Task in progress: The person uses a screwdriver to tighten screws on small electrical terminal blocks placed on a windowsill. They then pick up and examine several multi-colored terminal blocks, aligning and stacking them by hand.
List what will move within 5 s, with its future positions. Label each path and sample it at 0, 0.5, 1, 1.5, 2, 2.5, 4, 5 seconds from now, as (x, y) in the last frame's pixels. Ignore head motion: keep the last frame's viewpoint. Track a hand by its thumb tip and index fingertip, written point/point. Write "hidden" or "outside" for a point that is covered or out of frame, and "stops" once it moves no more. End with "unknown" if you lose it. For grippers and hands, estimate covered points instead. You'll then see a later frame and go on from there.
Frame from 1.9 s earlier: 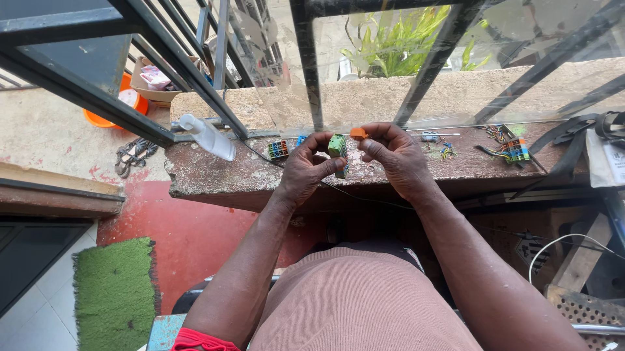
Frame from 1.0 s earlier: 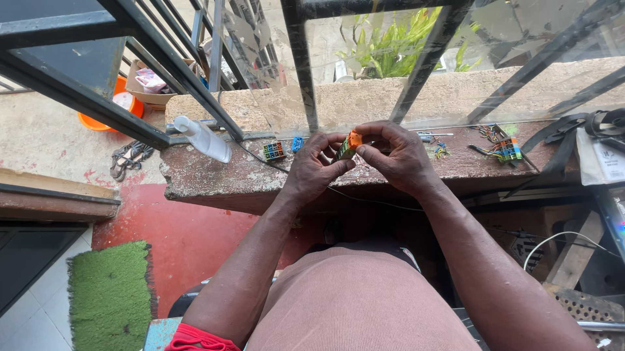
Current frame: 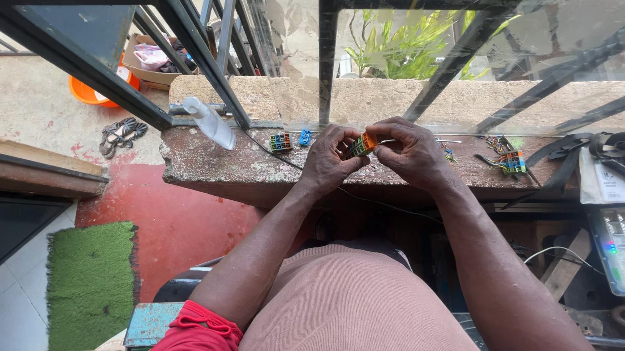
orange terminal block: (367, 141) (365, 141) (368, 143) (367, 143) (352, 144) (354, 148) (349, 152) (352, 154)
short gray metal pipe: hidden hidden hidden hidden (400, 145) (404, 146) (352, 141) (367, 141)
left hand: (371, 161)/(360, 138) (370, 162)/(359, 139) (369, 161)/(362, 135) (371, 161)/(364, 135) (355, 159)/(355, 135) (353, 166)/(354, 141) (349, 162)/(349, 141) (350, 167)/(353, 146)
right hand: (378, 149)/(369, 130) (373, 149)/(366, 131) (377, 150)/(370, 132) (375, 153)/(368, 136) (404, 141)/(400, 129) (410, 155)/(406, 138) (364, 155)/(352, 134) (377, 149)/(371, 128)

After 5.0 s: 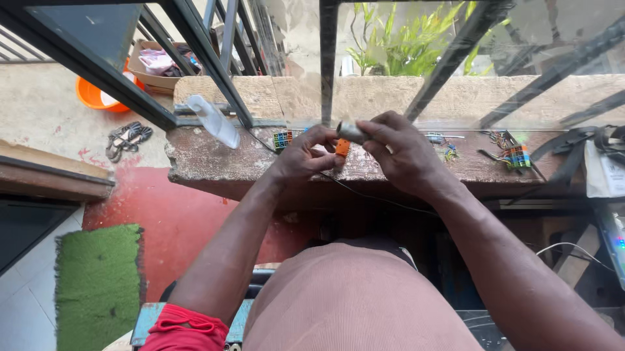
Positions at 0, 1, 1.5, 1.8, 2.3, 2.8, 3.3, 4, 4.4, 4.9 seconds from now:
orange terminal block: (343, 147) (353, 130) (347, 129) (340, 129) (350, 141) (355, 140) (356, 140) (350, 138) stops
short gray metal pipe: (355, 134) (367, 121) (358, 120) (355, 124) (367, 134) (388, 126) (377, 135) (366, 137) (361, 138) (350, 127)
left hand: (341, 161)/(344, 139) (368, 149)/(346, 128) (354, 145)/(346, 125) (354, 140)/(332, 133) (356, 158)/(354, 125) (355, 157)/(356, 135) (357, 156)/(352, 142) (356, 155)/(347, 139) (357, 157)/(350, 137) (353, 157)/(345, 140)
right hand: (366, 141)/(359, 120) (374, 127)/(367, 113) (361, 128)/(362, 109) (360, 133)/(361, 110) (372, 145)/(365, 121) (391, 145)/(392, 111) (388, 146)/(379, 119) (377, 149)/(364, 126) (372, 150)/(361, 125) (364, 141)/(352, 119)

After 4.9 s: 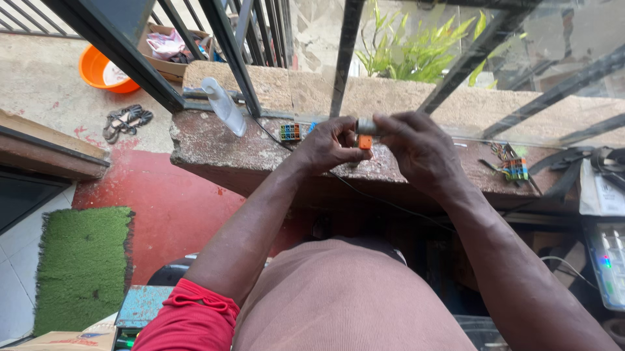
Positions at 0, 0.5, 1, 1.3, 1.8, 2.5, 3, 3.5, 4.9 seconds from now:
long multi-colored terminal block stack: hidden hidden (359, 149) (366, 150) (362, 174) (356, 171) stops
short gray metal pipe: (371, 127) (366, 132) (399, 126) (396, 144) stops
left hand: (368, 157)/(361, 141) (369, 157)/(358, 141) (369, 162)/(362, 136) (363, 147)/(366, 129) (351, 146)/(372, 140) (356, 138)/(373, 141) (355, 137)/(368, 143) (356, 139)/(368, 145) (357, 134)/(369, 130)
right hand: (383, 141)/(374, 119) (381, 148)/(371, 125) (396, 136)/(402, 113) (399, 152)/(406, 137) (397, 138)/(394, 125) (387, 144)/(382, 139) (391, 142)/(382, 137) (387, 150)/(380, 140) (357, 185)/(377, 133)

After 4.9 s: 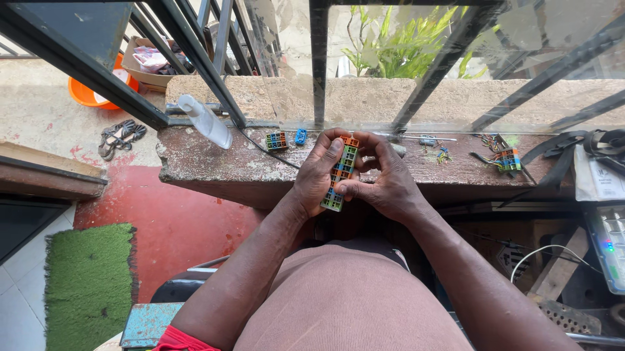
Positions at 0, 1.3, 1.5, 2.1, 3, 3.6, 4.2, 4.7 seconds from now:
long multi-colored terminal block stack: (340, 177) (319, 191) (302, 182) (275, 165) (327, 158) (344, 147) stops
orange terminal block: (351, 141) (338, 143) (322, 153) hidden hidden hidden hidden hidden
blue terminal block: (301, 137) (301, 137) (301, 137) (288, 135) (360, 131) (352, 139) (359, 141) (359, 141)
left hand: (336, 140)/(349, 134) (323, 168)/(332, 153) (301, 163)/(311, 149) (265, 160)/(278, 129) (328, 146)/(336, 125) (341, 149)/(340, 139) (357, 160)/(351, 140) (358, 160)/(351, 138)
right hand: (340, 192)/(358, 135) (343, 150)/(343, 146) (327, 160)/(331, 154) (292, 153)/(295, 144) (354, 143)/(359, 121) (360, 150)/(355, 132) (371, 152)/(369, 130) (372, 155)/(367, 131)

